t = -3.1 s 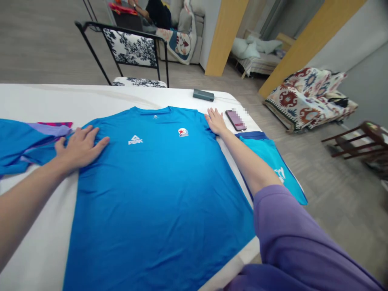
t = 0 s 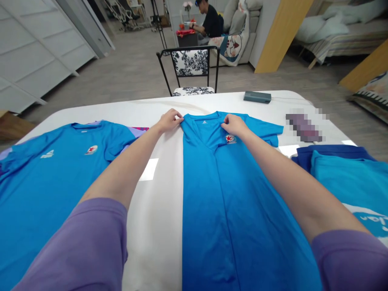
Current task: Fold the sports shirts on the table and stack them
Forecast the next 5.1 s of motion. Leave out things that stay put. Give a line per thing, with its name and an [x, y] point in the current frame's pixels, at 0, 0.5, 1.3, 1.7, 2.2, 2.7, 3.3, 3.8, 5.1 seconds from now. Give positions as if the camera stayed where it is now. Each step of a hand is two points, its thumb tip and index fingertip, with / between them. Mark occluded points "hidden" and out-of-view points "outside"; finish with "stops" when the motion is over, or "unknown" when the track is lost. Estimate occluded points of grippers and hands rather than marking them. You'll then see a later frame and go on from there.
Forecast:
blue sports T-shirt: [233, 194] [237, 211] [241, 225] [249, 222] [243, 212] [216, 208] [210, 196] [214, 190] [221, 209]
left hand: [183, 120]/[182, 120] [193, 134]/[192, 128] [260, 184]/[255, 176] [289, 135]/[278, 129] [253, 103]/[248, 107] [202, 120]/[197, 116] [216, 111]/[211, 113] [188, 128]/[185, 128] outside
right hand: [224, 125]/[224, 124] [226, 209]/[227, 202] outside outside outside outside [286, 189]/[278, 186] [228, 118]/[229, 115] outside

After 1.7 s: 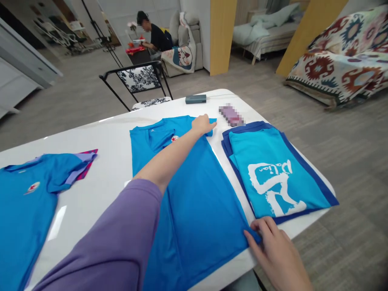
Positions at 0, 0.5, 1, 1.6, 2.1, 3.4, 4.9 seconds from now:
blue sports T-shirt: [191, 202] [180, 195] [165, 200] [173, 193] [172, 186] [151, 208] [154, 185]
left hand: [217, 124]/[210, 121] [180, 106]/[181, 109] [144, 129]/[140, 127] [158, 119]/[156, 121] [135, 140]/[134, 139] outside [130, 159]/[128, 152]
right hand: [248, 235]/[250, 232] [219, 262]/[215, 258] [184, 282]/[185, 262] [198, 166]/[200, 166] [170, 122]/[172, 119] outside/[206, 269] [170, 143]/[176, 137]

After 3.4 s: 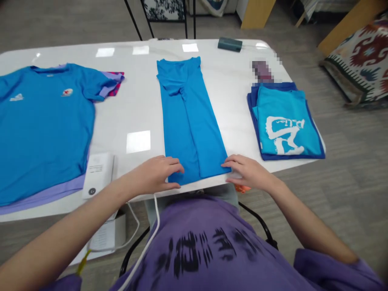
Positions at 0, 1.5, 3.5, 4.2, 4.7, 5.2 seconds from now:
blue sports T-shirt: [189, 120] [191, 122] [290, 135] [284, 113] stops
blue sports T-shirt: [39, 129] [39, 129] [39, 129] [39, 129] [57, 142] [39, 134]
left hand: [179, 181]/[181, 174] [165, 83]/[159, 78] [278, 131]/[278, 115] [61, 179]/[60, 169] [58, 178]/[62, 179] outside
right hand: [228, 179]/[221, 168] [202, 79]/[207, 77] [291, 82]/[289, 76] [101, 80]/[110, 84] [97, 79]/[104, 77] [70, 50]/[67, 48]

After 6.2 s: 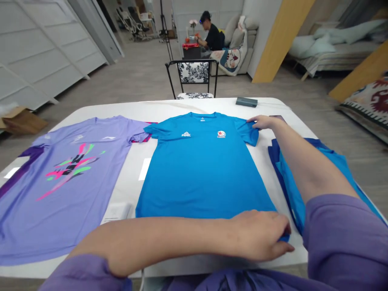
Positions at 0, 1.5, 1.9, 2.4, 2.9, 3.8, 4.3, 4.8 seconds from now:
blue sports T-shirt: [203, 166] [209, 187] [203, 178] [201, 180] [207, 174] [211, 180] [210, 176] [235, 183]
left hand: [295, 254]/[286, 238] [155, 135]/[153, 134] [166, 155]/[162, 143] [182, 171]/[183, 154] [188, 206]/[192, 179] [158, 135]/[152, 134] [161, 117]/[158, 118] [227, 115]/[220, 115]
right hand: [248, 128]/[246, 123] [183, 134]/[184, 130] [175, 124]/[178, 117] [231, 136]/[237, 130] [240, 175]/[244, 152] [139, 247]/[148, 239] [159, 249]/[156, 244] [215, 269]/[210, 231]

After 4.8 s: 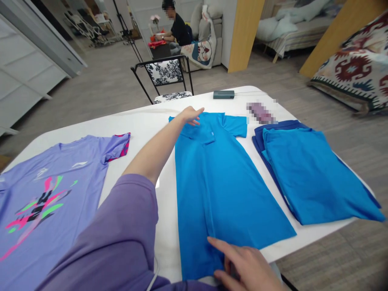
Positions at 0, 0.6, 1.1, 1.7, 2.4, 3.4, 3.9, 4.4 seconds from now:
blue sports T-shirt: [224, 184] [221, 181] [221, 176] [218, 175] [220, 183] [217, 184] [226, 187] [203, 188]
left hand: [204, 112]/[198, 114] [172, 119]/[174, 119] [174, 118]/[173, 120] [183, 166]/[183, 149] [183, 157]/[181, 144] [217, 125]/[215, 121] [249, 125]/[243, 123] unknown
right hand: [219, 284]/[207, 244] [208, 121]/[210, 118] [213, 120]/[213, 119] [206, 248]/[206, 235] [214, 240]/[208, 229] [269, 192]/[270, 188] [287, 222]/[287, 225] [229, 250]/[227, 257]

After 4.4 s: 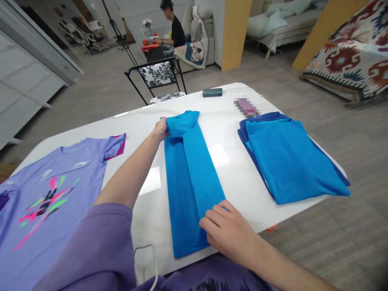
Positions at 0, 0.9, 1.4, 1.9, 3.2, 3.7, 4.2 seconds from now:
blue sports T-shirt: [191, 178] [190, 168] [190, 166] hidden [187, 172] [185, 195] [174, 195]
right hand: [209, 225]/[206, 229] [194, 115]/[194, 113] [190, 112]/[192, 110] unknown

